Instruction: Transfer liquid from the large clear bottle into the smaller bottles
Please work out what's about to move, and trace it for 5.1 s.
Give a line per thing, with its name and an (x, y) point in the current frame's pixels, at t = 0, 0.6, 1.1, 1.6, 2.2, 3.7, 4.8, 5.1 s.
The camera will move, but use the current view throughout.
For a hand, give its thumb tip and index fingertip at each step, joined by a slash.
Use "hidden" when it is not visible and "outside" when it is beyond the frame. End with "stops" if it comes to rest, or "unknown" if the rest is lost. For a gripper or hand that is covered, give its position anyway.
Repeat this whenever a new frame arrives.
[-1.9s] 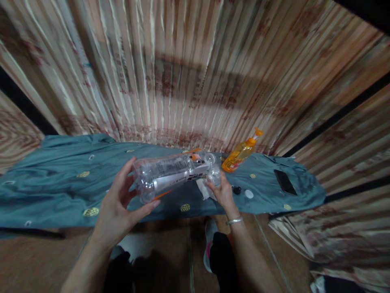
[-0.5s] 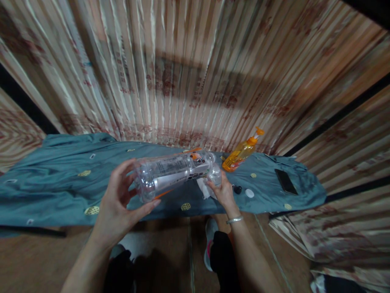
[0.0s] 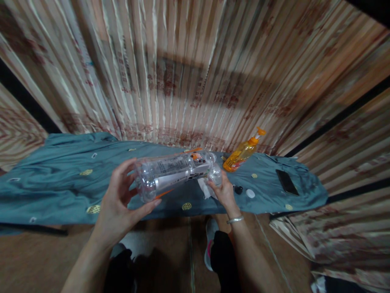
left hand: (160, 200)/(138, 161) (160, 202)/(138, 161) (159, 200)/(138, 161) (158, 202)/(137, 162) (157, 202)/(136, 162) (156, 204)/(134, 162) stops

